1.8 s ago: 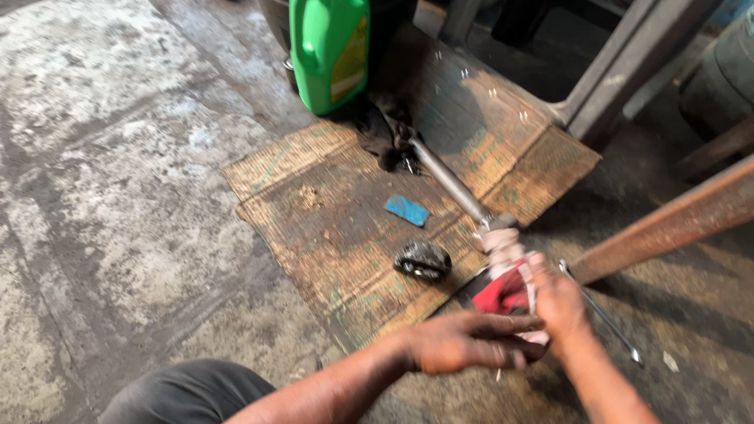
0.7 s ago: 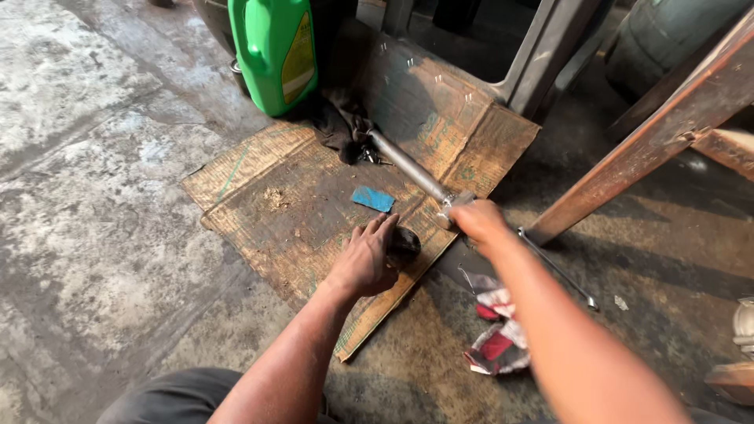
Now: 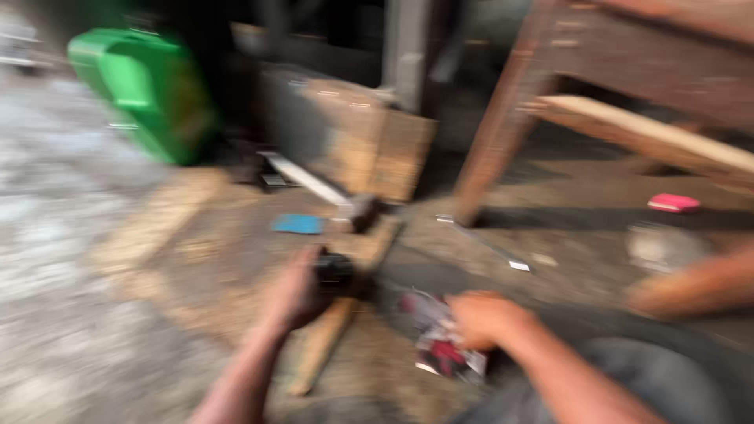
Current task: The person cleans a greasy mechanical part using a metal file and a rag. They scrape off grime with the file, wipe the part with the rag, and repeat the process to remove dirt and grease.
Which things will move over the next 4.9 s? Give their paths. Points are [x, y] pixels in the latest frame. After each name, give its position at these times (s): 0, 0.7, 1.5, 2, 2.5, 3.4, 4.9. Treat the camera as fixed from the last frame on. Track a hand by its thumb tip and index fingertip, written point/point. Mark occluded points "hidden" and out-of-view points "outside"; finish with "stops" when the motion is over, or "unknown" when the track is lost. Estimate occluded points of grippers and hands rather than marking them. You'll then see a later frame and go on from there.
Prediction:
greasy black mechanical part: [331, 271] [389, 275] [403, 264] [404, 270] [389, 246] [400, 251] [398, 251]
flat metal file: hidden [428, 275] [443, 240] [430, 223] [447, 212] [465, 206] [447, 217]
left hand: [336, 286]/[323, 248] [389, 303]/[383, 253] [402, 269]/[393, 249] [400, 235]/[420, 252] [370, 212]/[404, 223] [374, 231]/[404, 236] [370, 229]/[403, 235]
right hand: [457, 359]/[455, 317] [424, 260]/[432, 274] [449, 237]/[447, 232] [438, 226]/[434, 221] [451, 213]/[451, 192] [461, 207]/[469, 181] [444, 221]/[449, 189]

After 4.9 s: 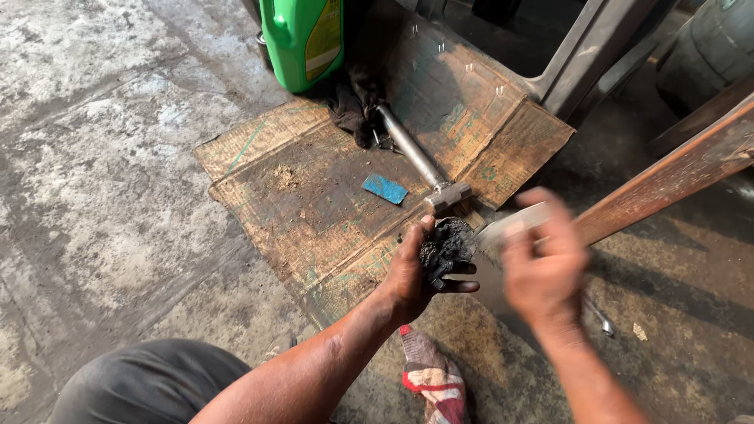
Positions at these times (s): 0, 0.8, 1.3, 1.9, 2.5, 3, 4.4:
flat metal file: [514, 224] [523, 219] [524, 215] [492, 227] [477, 240] [490, 236] [501, 233]
left hand: [422, 220]/[455, 234] [425, 223]/[461, 236] [430, 225]/[462, 237] [422, 218]/[470, 234] [417, 212]/[462, 230] [412, 209]/[463, 224] [404, 206]/[451, 215]
right hand: [509, 227]/[522, 194] [508, 227]/[524, 197] [512, 224]/[530, 194] [496, 231]/[513, 203] [486, 236]/[496, 210] [482, 234]/[493, 214] [493, 244]/[496, 227]

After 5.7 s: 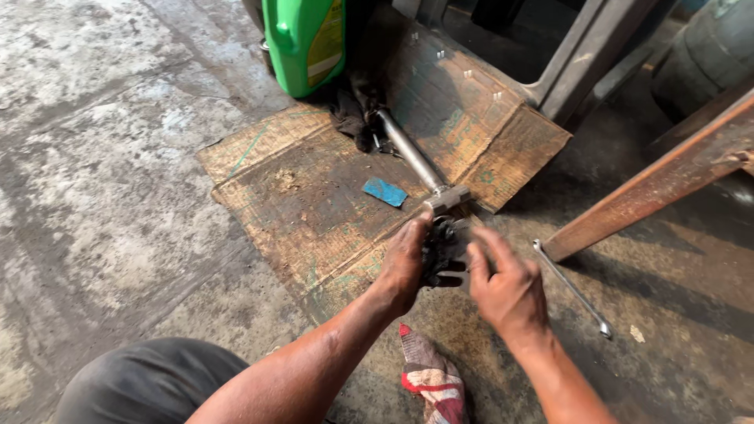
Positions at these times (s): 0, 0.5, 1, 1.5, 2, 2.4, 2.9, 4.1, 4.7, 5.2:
greasy black mechanical part: [443, 246] [444, 247] [454, 250] [452, 252] [456, 262] [447, 248] [462, 255] [466, 259] [448, 261] [457, 252]
flat metal file: [474, 239] [471, 255] [497, 233] [495, 249] [493, 243] [500, 249] [497, 245] [496, 234] [456, 240] [491, 227]
left hand: [424, 212]/[443, 226] [422, 212]/[439, 226] [431, 214]/[452, 230] [437, 214]/[458, 232] [447, 214]/[473, 252] [432, 209]/[455, 228] [448, 216]/[464, 240] [436, 217]/[471, 239] [435, 219]/[448, 235] [440, 222]/[443, 222]
right hand: [478, 249]/[482, 229] [473, 250]/[470, 232] [496, 240]/[496, 235] [498, 245]/[496, 236] [487, 249]/[481, 236] [499, 245]/[497, 239] [498, 239]/[500, 234] [501, 239]/[490, 236] [472, 250]/[459, 235] [502, 235]/[494, 219]

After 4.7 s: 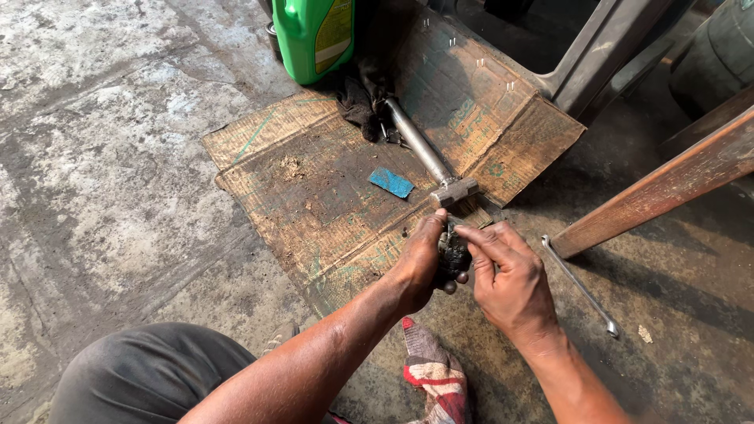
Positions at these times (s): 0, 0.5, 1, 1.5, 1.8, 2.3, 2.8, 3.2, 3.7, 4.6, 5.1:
greasy black mechanical part: [454, 253] [463, 244] [464, 248] [460, 244] [462, 247] [458, 249] [452, 248] [445, 236] [453, 242] [448, 250] [453, 247]
flat metal file: [462, 232] [499, 218] [488, 221] [491, 226] [507, 222] [489, 226] [496, 219] [501, 214] [490, 225] [457, 230] [476, 233]
left hand: [441, 209]/[454, 226] [446, 212]/[449, 212] [454, 238]/[464, 222] [451, 229]/[459, 220] [452, 233]/[458, 224] [450, 234]/[451, 229] [442, 232]/[447, 229] [435, 210]/[442, 210] [432, 213]/[462, 232] [432, 217]/[457, 242] [427, 215]/[458, 239]
right hand: [479, 243]/[465, 226] [511, 227]/[502, 211] [496, 233]/[494, 216] [506, 235]/[503, 224] [514, 232]/[509, 218] [498, 242]/[494, 225] [494, 252]/[487, 240] [510, 229]/[502, 215] [489, 232]/[488, 218] [469, 242]/[462, 227] [477, 242]/[470, 229]

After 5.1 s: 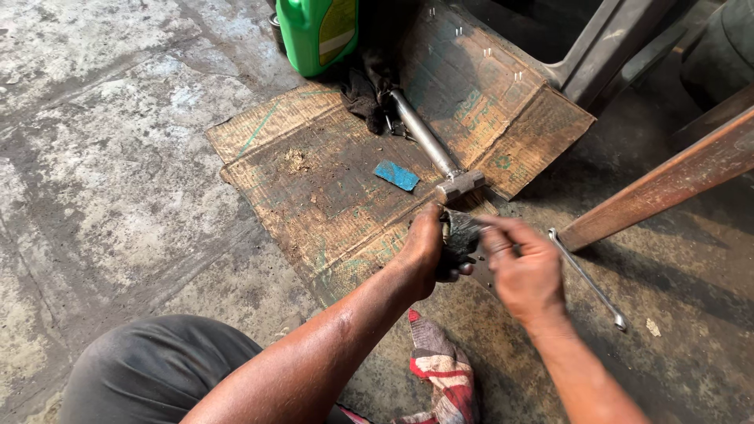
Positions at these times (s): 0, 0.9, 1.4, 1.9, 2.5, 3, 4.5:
greasy black mechanical part: [457, 240] [439, 225] [426, 225] [425, 220] [391, 182] [387, 181] [432, 198]
flat metal file: [481, 226] [482, 233] [454, 242] [462, 236] [481, 235] [482, 218] [493, 207]
left hand: [431, 209]/[462, 233] [410, 202]/[422, 208] [392, 216]/[411, 219] [386, 204]/[409, 206] [356, 175]/[379, 169] [352, 174]/[367, 172] [408, 162]/[437, 175]
right hand: [481, 235]/[474, 222] [473, 242]/[471, 223] [447, 246]/[448, 229] [449, 247]/[444, 230] [464, 238]/[476, 229] [465, 229]/[472, 199] [482, 225]/[489, 200]

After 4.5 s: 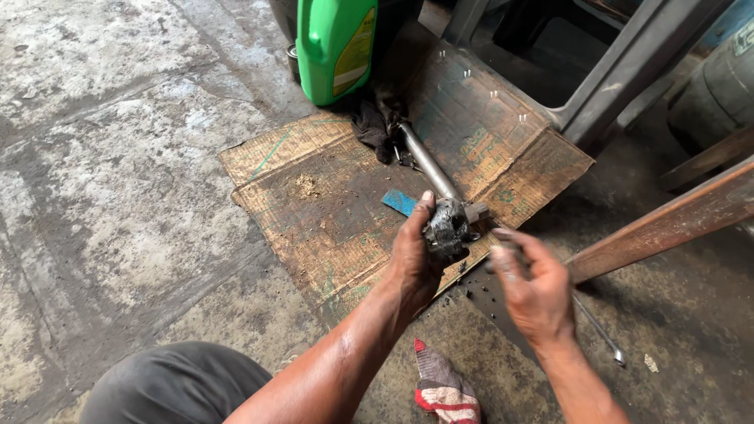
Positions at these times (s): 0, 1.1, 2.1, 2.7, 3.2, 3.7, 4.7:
greasy black mechanical part: [447, 228] [465, 235] [471, 246] [474, 248] [479, 249] [476, 253] [482, 258]
flat metal file: [504, 239] [537, 245] [492, 242] [506, 240] [517, 232] [497, 237] [498, 245]
left hand: [425, 194]/[451, 207] [448, 201]/[481, 209] [457, 207]/[485, 217] [455, 212]/[485, 215] [458, 216]/[487, 218] [462, 216]/[487, 227] [482, 218]/[503, 238]
right hand: [494, 257]/[500, 233] [530, 250]/[528, 222] [498, 250]/[497, 235] [505, 245]/[499, 233] [515, 238]/[505, 229] [512, 241]/[507, 234] [507, 241]/[507, 237]

